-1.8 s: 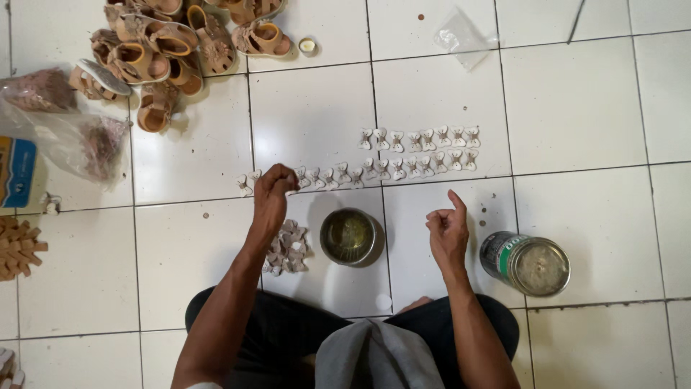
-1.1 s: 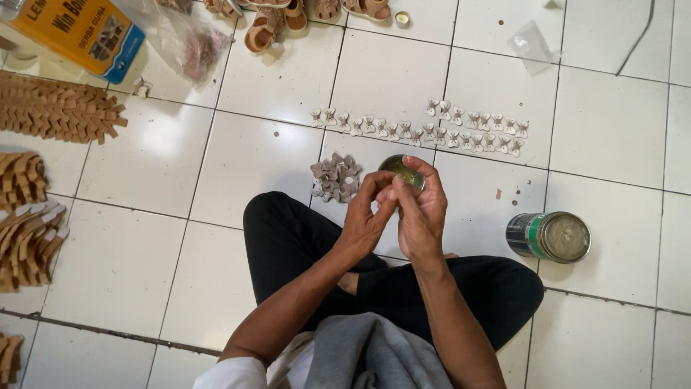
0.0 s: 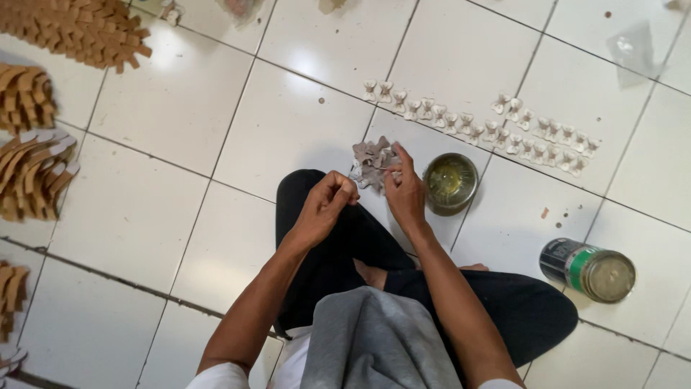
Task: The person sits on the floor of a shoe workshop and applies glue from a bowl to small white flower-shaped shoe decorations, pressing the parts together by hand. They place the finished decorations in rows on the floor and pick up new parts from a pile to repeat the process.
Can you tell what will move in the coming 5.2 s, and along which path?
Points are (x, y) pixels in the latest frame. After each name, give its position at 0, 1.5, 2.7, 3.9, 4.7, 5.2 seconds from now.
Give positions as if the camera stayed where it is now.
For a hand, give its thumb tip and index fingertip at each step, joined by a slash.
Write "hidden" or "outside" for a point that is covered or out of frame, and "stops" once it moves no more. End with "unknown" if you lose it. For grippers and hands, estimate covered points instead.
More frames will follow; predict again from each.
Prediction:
small white bow-shaped shoe decoration: hidden (420, 241) (382, 210) (408, 199) (433, 215) (412, 199)
left hand: (346, 184)/(346, 196) (424, 226)/(426, 214) (379, 205)/(381, 205) (399, 194)/(406, 200) (422, 210)/(438, 209) (401, 197)/(415, 196)
right hand: (386, 171)/(397, 140) (442, 231)/(465, 197) (427, 181)/(443, 165) (440, 221)/(446, 214) (444, 243)/(434, 224) (454, 237)/(457, 218)

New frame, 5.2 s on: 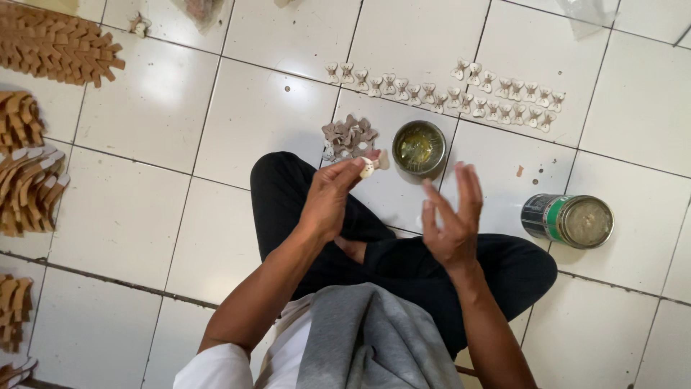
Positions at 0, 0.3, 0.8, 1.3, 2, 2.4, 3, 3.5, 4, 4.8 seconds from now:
small white bow-shaped shoe decoration: (374, 163) (343, 154) (345, 155) (358, 154) (375, 163) (376, 162) (351, 152) (362, 152) (369, 162) (404, 99)
left hand: (361, 161)/(377, 160) (331, 156)/(344, 152) (338, 158)/(344, 148) (350, 152)/(361, 145) (364, 164)/(375, 158) (363, 164)/(374, 159) (338, 152)/(351, 147) (349, 152)/(362, 149) (356, 158)/(371, 156) (402, 95)/(400, 96)
right hand: (424, 199)/(423, 179) (410, 169)/(428, 149) (403, 160)/(421, 149) (414, 193)/(415, 185) (387, 190)/(371, 168) (387, 190)/(370, 171) (407, 157)/(424, 138) (414, 184)/(418, 179) (397, 190)/(380, 174) (485, 187)/(494, 172)

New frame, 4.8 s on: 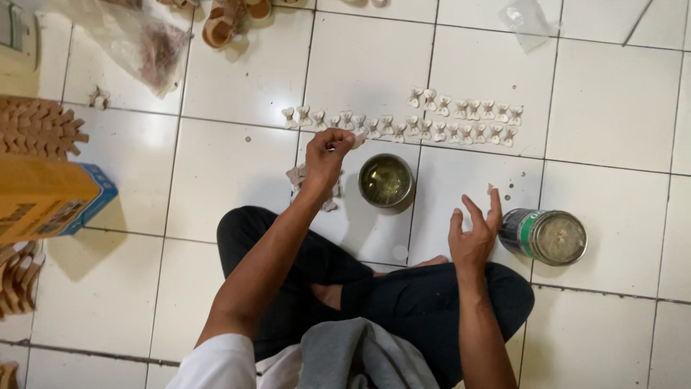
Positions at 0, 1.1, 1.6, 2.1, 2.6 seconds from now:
small white bow-shaped shoe decoration: (354, 140) (399, 96) stops
left hand: (354, 134)/(354, 134) (392, 97)/(392, 101) (390, 109)/(381, 112) (378, 100)/(381, 92) (309, 143)/(306, 151)

